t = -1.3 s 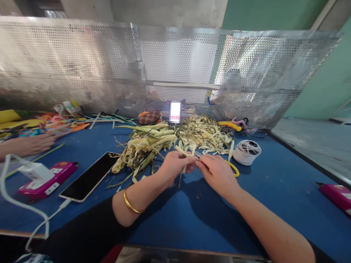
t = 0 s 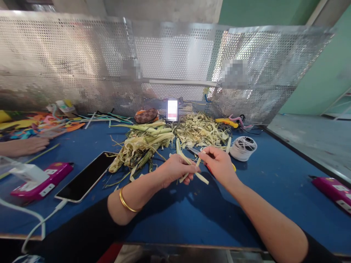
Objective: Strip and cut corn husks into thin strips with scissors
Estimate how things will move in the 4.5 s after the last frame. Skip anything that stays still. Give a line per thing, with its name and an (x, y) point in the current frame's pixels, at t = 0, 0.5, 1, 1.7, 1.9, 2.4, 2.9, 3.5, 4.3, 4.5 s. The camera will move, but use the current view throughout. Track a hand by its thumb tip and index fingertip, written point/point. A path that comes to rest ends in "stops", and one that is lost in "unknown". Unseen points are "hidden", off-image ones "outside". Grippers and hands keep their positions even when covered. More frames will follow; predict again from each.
crossed, tied corn husk strips: (195, 168) (197, 175) (195, 165) (196, 163) (191, 152) (190, 152) (189, 152) (190, 154) (188, 153) (191, 155)
left hand: (205, 171)/(198, 176) (211, 176)/(201, 184) (201, 154)/(200, 170) (202, 162)/(199, 171) (198, 153)/(197, 154) (196, 156)/(191, 152) (193, 154)/(191, 154) (195, 156)/(191, 159) (196, 153)/(193, 159) (197, 159)/(196, 162)
right hand: (200, 153)/(201, 157) (195, 158)/(200, 165) (205, 145)/(204, 150) (203, 148)/(202, 152) (213, 142)/(209, 148) (191, 162)/(193, 172) (197, 155)/(197, 153) (191, 164)/(192, 172) (199, 153)/(199, 150) (199, 155)/(201, 163)

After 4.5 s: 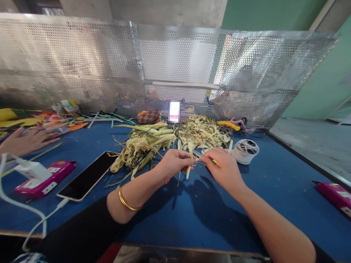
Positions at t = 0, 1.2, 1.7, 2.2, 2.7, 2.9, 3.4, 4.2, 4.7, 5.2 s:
left hand: (199, 161)/(197, 164) (197, 156)/(192, 160) (198, 156)/(198, 163) (197, 158)/(197, 161) (195, 156)/(193, 158) (192, 154)/(191, 155) (196, 157)/(198, 157) (196, 154)/(201, 158) (202, 156)/(197, 164) (195, 153)/(196, 152)
right hand: (200, 157)/(202, 165) (193, 163)/(200, 174) (202, 151)/(201, 159) (199, 154)/(197, 164) (195, 161)/(199, 173) (196, 161)/(200, 173) (194, 162)/(197, 170) (197, 164)/(192, 162) (201, 157)/(201, 161) (197, 157)/(198, 167)

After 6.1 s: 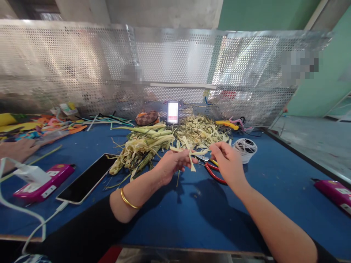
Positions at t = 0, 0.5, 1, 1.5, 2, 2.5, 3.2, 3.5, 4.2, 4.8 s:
crossed, tied corn husk strips: (190, 153) (190, 155) (190, 157) (182, 149) (180, 145) (178, 141) (193, 171) (196, 167) stops
spool of white string: (246, 150) (246, 150) (246, 150) (246, 150) (242, 147) (245, 145) (256, 142) (257, 140) (254, 144) (243, 151)
left hand: (191, 151)/(195, 154) (198, 155)/(196, 162) (197, 153)/(194, 161) (186, 150)/(185, 147) (182, 143)/(180, 141) (181, 141)/(180, 141) (197, 174)/(199, 171) (194, 145)/(195, 144) (217, 144)/(218, 148) (210, 146)/(211, 150)
right hand: (208, 147)/(207, 155) (200, 155)/(203, 167) (198, 158)/(200, 166) (243, 139)/(242, 137) (234, 147)/(242, 137) (240, 146)/(244, 136) (247, 143)/(251, 131) (249, 143)/(251, 129) (247, 149)/(244, 131) (235, 147)/(242, 143)

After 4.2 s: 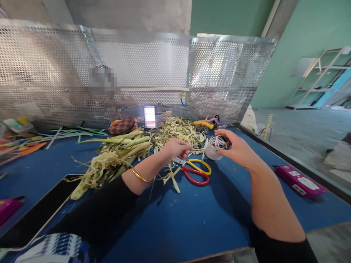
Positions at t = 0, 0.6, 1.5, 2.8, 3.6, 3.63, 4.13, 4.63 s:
spool of white string: (216, 148) (210, 153) (211, 163) stops
red and yellow handled scissors: (192, 169) (192, 169) (191, 170) (216, 180) (219, 194) (219, 196) (230, 198) (215, 185)
thin length of white string: hidden hidden hidden hidden (185, 154) (186, 154) (207, 190) (183, 187)
left hand: (191, 148)/(192, 152) (185, 150)/(187, 154) (182, 145)/(182, 149) (180, 147)/(180, 151) (179, 147)/(178, 151) (179, 147)/(178, 151) (206, 194)/(206, 196) (166, 154)/(171, 156)
right hand: (218, 150)/(214, 133) (209, 148)/(215, 142) (204, 178)/(195, 164) (212, 161)/(209, 174) (211, 187)/(211, 183) (212, 191)/(212, 184) (228, 195)/(226, 183) (218, 184)/(219, 179)

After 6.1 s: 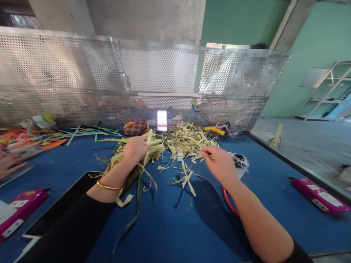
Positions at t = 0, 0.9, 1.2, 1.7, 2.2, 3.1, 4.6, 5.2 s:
long pale corn husk leaf: hidden (228, 134) (208, 132) (199, 161) (202, 173) (202, 175) (194, 153) (192, 153)
left hand: (150, 145)/(148, 143) (175, 148)/(175, 148) (186, 132)/(187, 136) (182, 134)/(182, 136) (193, 143)/(189, 148) (203, 163)/(197, 155) (192, 150)/(189, 157) (191, 150)/(188, 157)
right hand: (205, 152)/(201, 153) (223, 128)/(223, 128) (206, 130)/(206, 132) (193, 152)/(195, 156) (188, 153)/(191, 157) (193, 153)/(196, 157) (195, 150)/(196, 153) (197, 152)/(195, 156)

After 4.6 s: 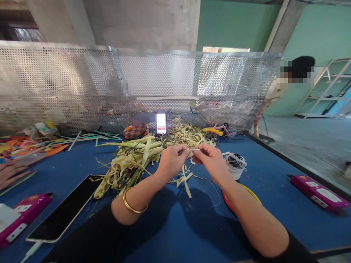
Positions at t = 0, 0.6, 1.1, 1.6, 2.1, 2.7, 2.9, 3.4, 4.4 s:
red and yellow handled scissors: (237, 197) (237, 197) (231, 190) (231, 183) (201, 160) (199, 164) (199, 164) (201, 164) (200, 174)
long pale corn husk leaf: (191, 153) (190, 154) (177, 150) (174, 146) (170, 142) (174, 147) (175, 148) (173, 157) (191, 165)
left hand: (189, 150)/(187, 158) (188, 151)/(186, 158) (183, 146)/(179, 152) (177, 142)/(177, 147) (170, 139)/(172, 142) (179, 143)/(179, 148) (179, 143)/(179, 148) (181, 142)/(181, 142) (191, 149)/(189, 151)
right hand: (192, 150)/(193, 154) (194, 152)/(193, 157) (244, 202)/(235, 184) (227, 191)/(220, 173) (190, 164)/(192, 158) (189, 164)/(191, 165) (188, 163)/(191, 166) (204, 164)/(203, 160) (188, 159)/(191, 161)

